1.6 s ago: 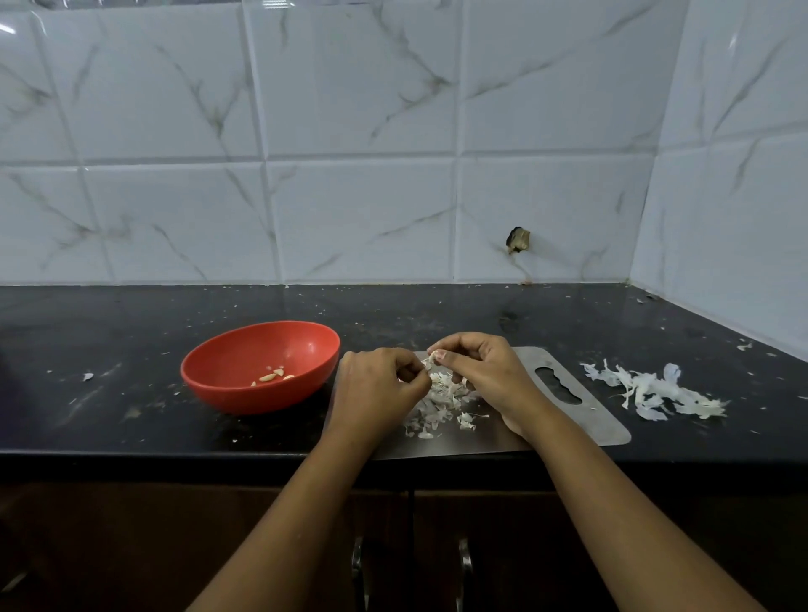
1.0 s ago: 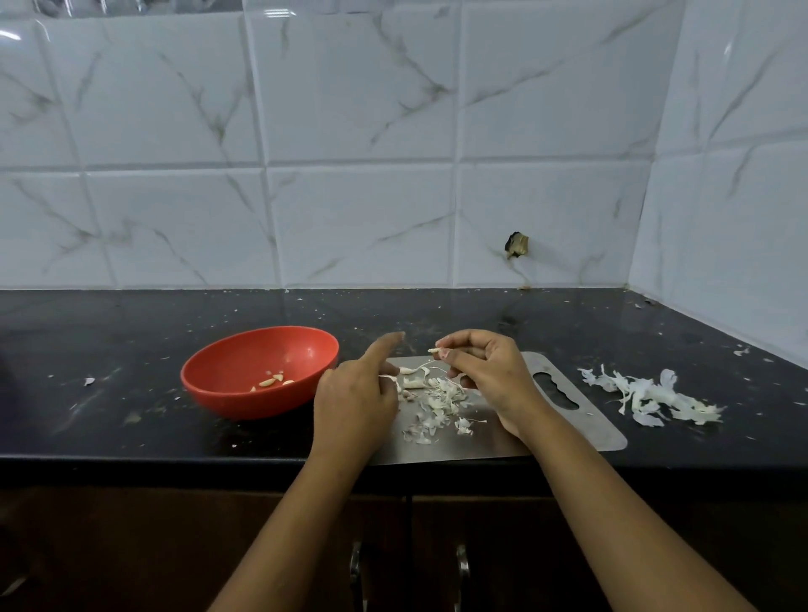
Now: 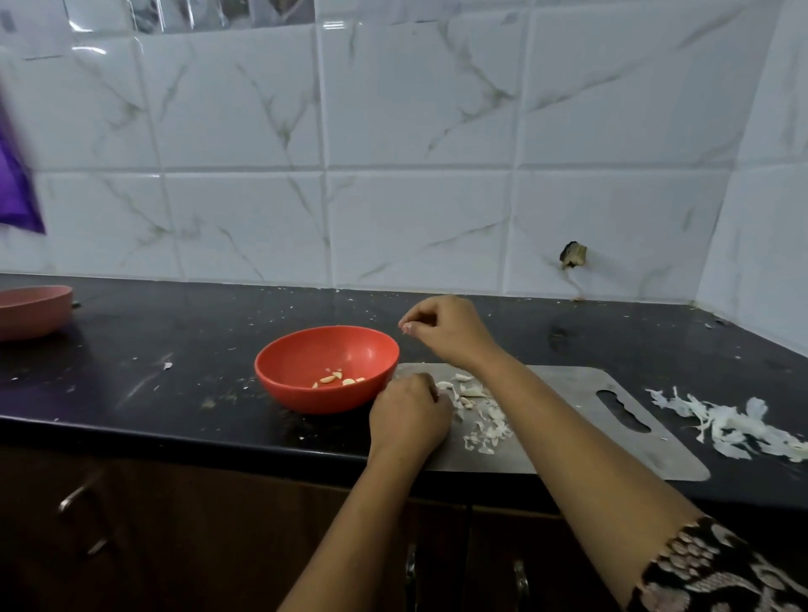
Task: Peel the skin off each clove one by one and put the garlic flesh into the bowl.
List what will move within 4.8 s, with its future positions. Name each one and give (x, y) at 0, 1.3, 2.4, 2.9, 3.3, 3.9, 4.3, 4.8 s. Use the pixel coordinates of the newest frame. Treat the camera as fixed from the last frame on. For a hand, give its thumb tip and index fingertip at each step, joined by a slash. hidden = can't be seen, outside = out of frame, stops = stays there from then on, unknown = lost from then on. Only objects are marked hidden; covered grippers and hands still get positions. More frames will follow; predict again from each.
slender garlic clove: hidden (470, 387) (490, 379) (497, 386) (497, 376) (497, 375) (490, 377) (490, 373)
left hand: (438, 389)/(433, 402) (463, 387)/(469, 397) (483, 381)/(487, 397) (486, 393)/(474, 406) (491, 379)/(492, 375) (484, 384)/(480, 380) (483, 376)/(486, 386) (479, 376)/(493, 382)
right hand: (407, 325)/(400, 326) (478, 382)/(479, 396) (494, 372)/(489, 390) (502, 377)/(517, 404) (508, 372)/(516, 398) (504, 368)/(500, 396) (496, 370)/(486, 389) (498, 369)/(489, 390)

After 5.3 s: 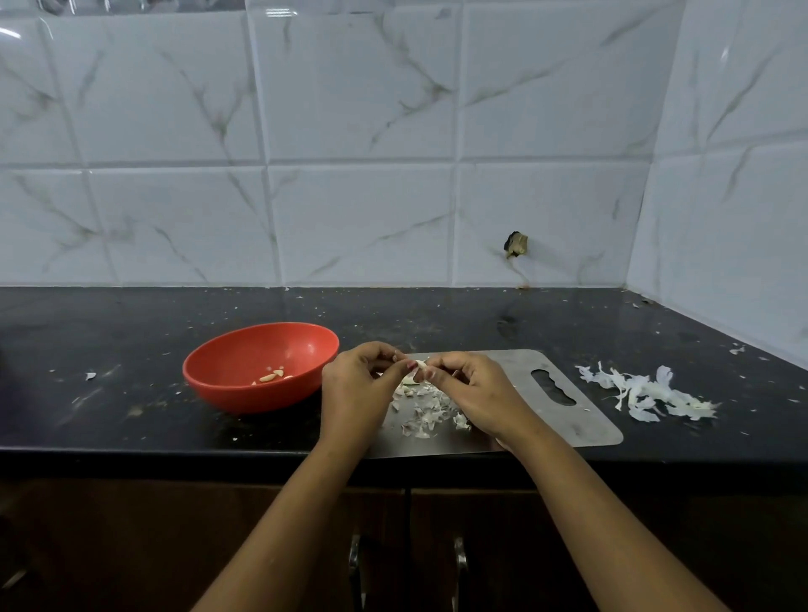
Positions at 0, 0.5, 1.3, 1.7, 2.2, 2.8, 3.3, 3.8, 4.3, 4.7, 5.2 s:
slender garlic clove: (419, 365) (419, 369) (431, 367) (428, 368) (414, 373) (432, 367) (422, 368) stops
left hand: (413, 361)/(409, 361) (410, 365)/(411, 368) (412, 378)/(418, 367) (417, 358)/(424, 373) (410, 364)/(411, 387) (427, 370)/(427, 382) (418, 371)/(431, 362) (413, 372)/(420, 373) (428, 390)/(415, 390) (424, 379)/(427, 364) (425, 372)/(424, 374)
right hand: (421, 367)/(409, 372) (421, 371)/(411, 375) (439, 359)/(426, 376) (427, 363)/(423, 385) (421, 365)/(416, 373) (435, 363)/(447, 386) (423, 370)/(424, 389) (419, 377)/(415, 384) (433, 366)/(427, 388) stops

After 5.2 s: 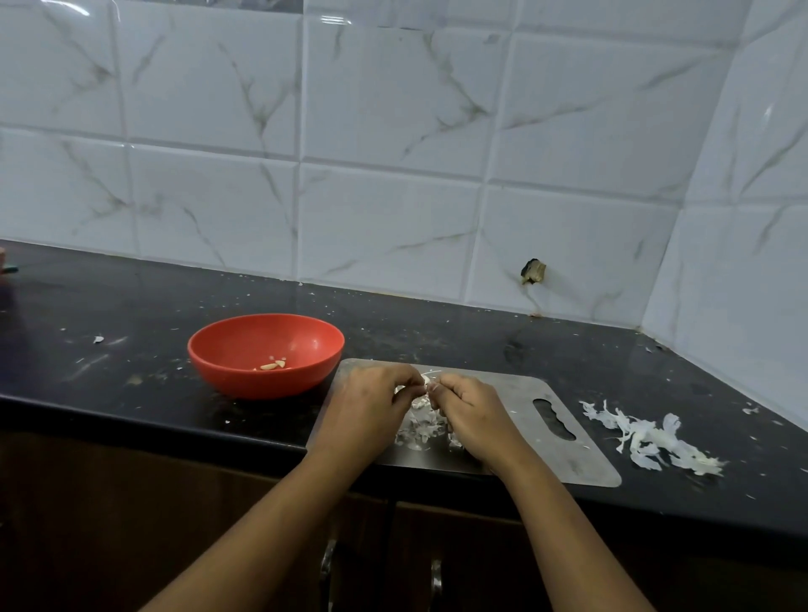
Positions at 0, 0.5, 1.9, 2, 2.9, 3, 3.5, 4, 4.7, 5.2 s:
slender garlic clove: (427, 385) (415, 383) (409, 377) (406, 370) (400, 371) (397, 370) hidden hidden hidden hidden
left hand: (427, 383)/(424, 385) (407, 382)/(412, 378) (415, 385)/(411, 381) (408, 376)/(408, 377) (399, 373)/(402, 376) (395, 367)/(400, 374) (392, 361)/(392, 378) (404, 359)/(408, 368) (403, 330)/(387, 329) (322, 331)/(329, 328)
right hand: (428, 379)/(425, 407) (425, 382)/(413, 389) (433, 387)/(437, 388) (436, 382)/(432, 382) (434, 379)/(435, 378) (441, 368)/(436, 371) (416, 370)/(398, 371) (407, 368)/(398, 353) (415, 369)/(396, 373) (426, 371)/(408, 372)

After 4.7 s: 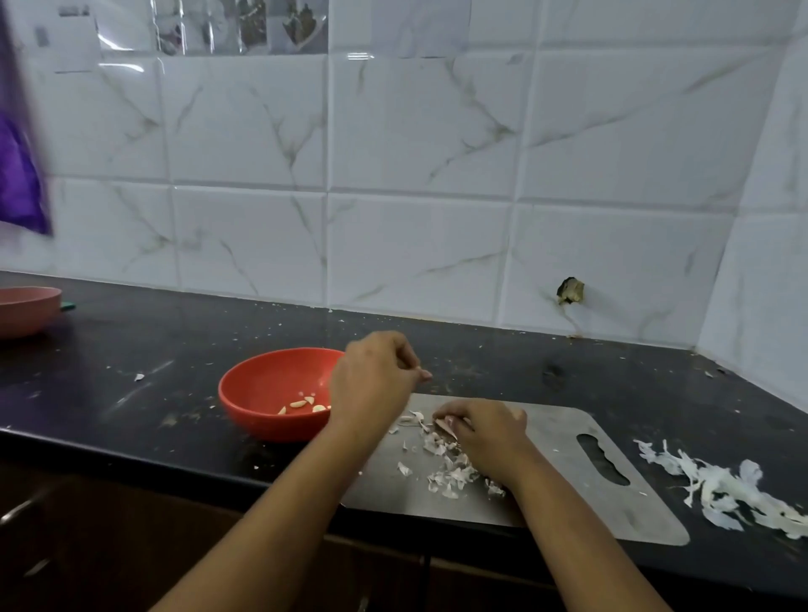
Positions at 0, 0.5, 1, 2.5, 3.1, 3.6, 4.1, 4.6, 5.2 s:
plump garlic clove: hidden hidden (458, 404) (442, 403) (442, 402) (445, 400) (455, 394) (450, 405) (465, 423)
left hand: (433, 367)/(417, 367) (349, 368)/(357, 365) (458, 403)/(457, 397) (436, 410)/(440, 411) (430, 398)/(438, 399) (445, 402)/(439, 394) (442, 416)/(439, 400) (449, 411)/(446, 421) (437, 402)/(439, 409)
right hand: (448, 406)/(428, 410) (459, 407)/(440, 408) (464, 400)/(459, 388) (460, 399)/(448, 410) (454, 397)/(451, 396) (441, 398)/(437, 405) (456, 394)/(443, 388) (456, 394)/(449, 394) (487, 400)/(472, 398)

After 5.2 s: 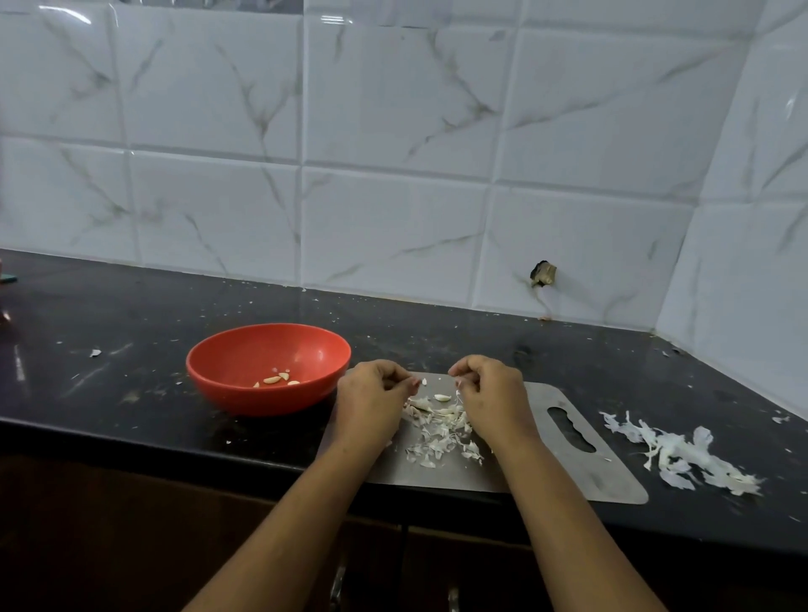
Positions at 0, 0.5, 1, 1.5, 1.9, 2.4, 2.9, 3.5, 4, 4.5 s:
plump garlic clove: (442, 397) (437, 397) (447, 388) (443, 376) (436, 381) hidden hidden (429, 372) stops
left hand: (415, 377)/(417, 383) (421, 384)/(421, 386) (395, 386)/(418, 382) (425, 384)/(419, 386) (421, 392)/(422, 386) (409, 386)/(417, 381) (421, 380)/(416, 392) (426, 373)/(424, 376) (425, 372)/(422, 376) (416, 374)/(422, 381)
right hand: (464, 374)/(449, 373) (443, 384)/(425, 388) (454, 382)/(436, 379) (450, 376)/(433, 369) (442, 379)/(428, 374) (454, 390)/(432, 398) (453, 396)/(434, 396) (431, 375)/(431, 356) (425, 386)/(421, 367) (427, 383)/(424, 366)

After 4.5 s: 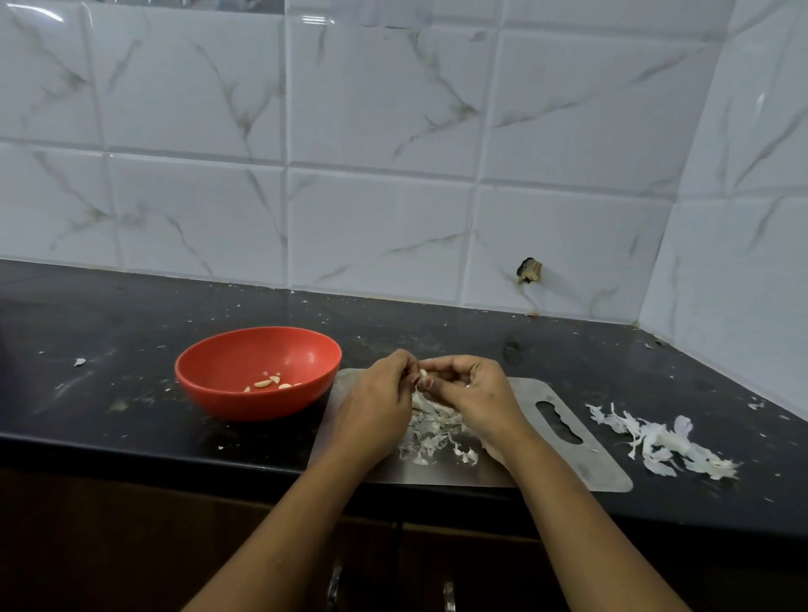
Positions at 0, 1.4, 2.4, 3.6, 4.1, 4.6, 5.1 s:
left hand: (407, 373)/(414, 380) (417, 371)/(418, 372) (416, 375)/(421, 379) (412, 371)/(414, 382) (409, 373)/(412, 380) (424, 368)/(422, 368) (409, 370)/(409, 398)
right hand: (419, 382)/(415, 365) (419, 378)/(414, 371) (421, 375)/(415, 378) (417, 382)/(412, 371) (424, 377)/(414, 369) (431, 376)/(420, 368) (419, 376)/(413, 383)

